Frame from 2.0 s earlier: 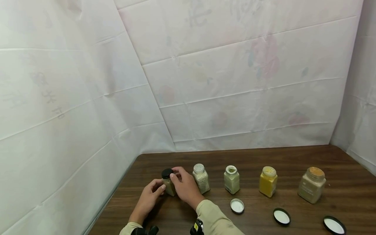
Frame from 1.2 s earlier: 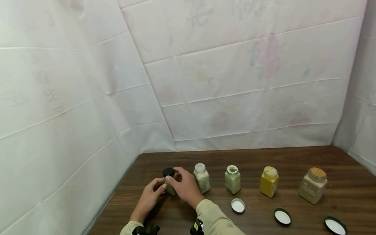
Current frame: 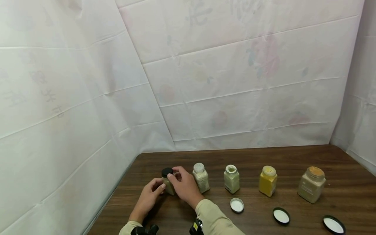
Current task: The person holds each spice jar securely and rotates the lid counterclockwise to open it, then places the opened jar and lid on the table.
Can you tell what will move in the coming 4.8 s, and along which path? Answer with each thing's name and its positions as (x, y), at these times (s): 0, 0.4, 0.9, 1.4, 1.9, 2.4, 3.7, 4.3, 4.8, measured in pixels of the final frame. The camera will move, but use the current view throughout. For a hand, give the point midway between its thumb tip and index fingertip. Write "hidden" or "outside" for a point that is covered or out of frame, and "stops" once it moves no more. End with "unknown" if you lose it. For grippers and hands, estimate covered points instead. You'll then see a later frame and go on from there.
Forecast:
small black jar lid with white liner: (167, 172) (167, 172) (169, 170) (172, 170) (174, 179) (174, 190) (173, 203) stops
right hand: (165, 172) (163, 173) (165, 171) (168, 171) (168, 180) (165, 192) (165, 204) stops

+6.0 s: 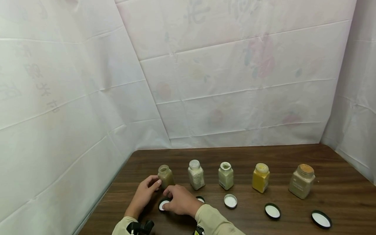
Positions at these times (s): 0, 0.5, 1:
right hand: (158, 203) (164, 197) unknown

